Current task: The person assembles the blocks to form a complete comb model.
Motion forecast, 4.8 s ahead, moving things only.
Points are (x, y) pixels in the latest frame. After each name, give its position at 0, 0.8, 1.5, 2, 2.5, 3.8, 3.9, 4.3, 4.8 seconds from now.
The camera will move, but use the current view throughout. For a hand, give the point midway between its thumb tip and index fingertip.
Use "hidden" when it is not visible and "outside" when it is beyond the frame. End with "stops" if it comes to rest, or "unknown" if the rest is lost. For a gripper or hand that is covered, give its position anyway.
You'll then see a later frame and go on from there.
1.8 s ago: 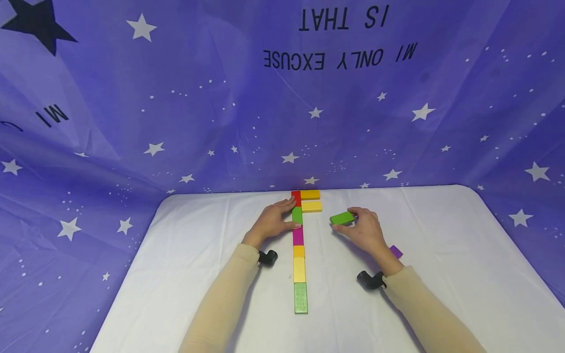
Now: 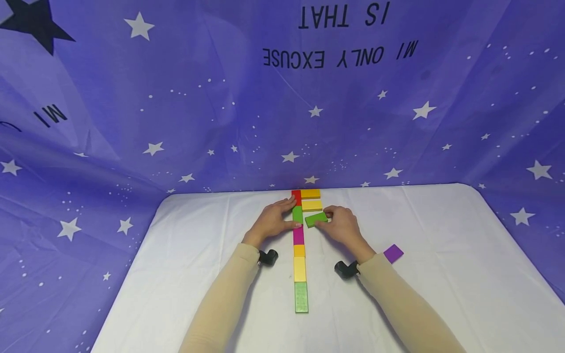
right hand: (319, 218) (318, 220) (318, 221) (318, 219) (325, 217) (394, 240) (393, 242) (391, 252) (388, 258)

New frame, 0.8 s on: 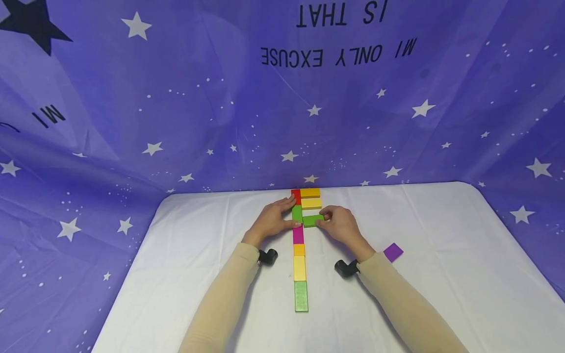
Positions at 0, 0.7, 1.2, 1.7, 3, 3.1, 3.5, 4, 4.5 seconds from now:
right hand: (318, 219) (318, 220) (318, 219) (325, 216) (394, 238) (393, 241) (390, 251) (387, 257) (383, 252)

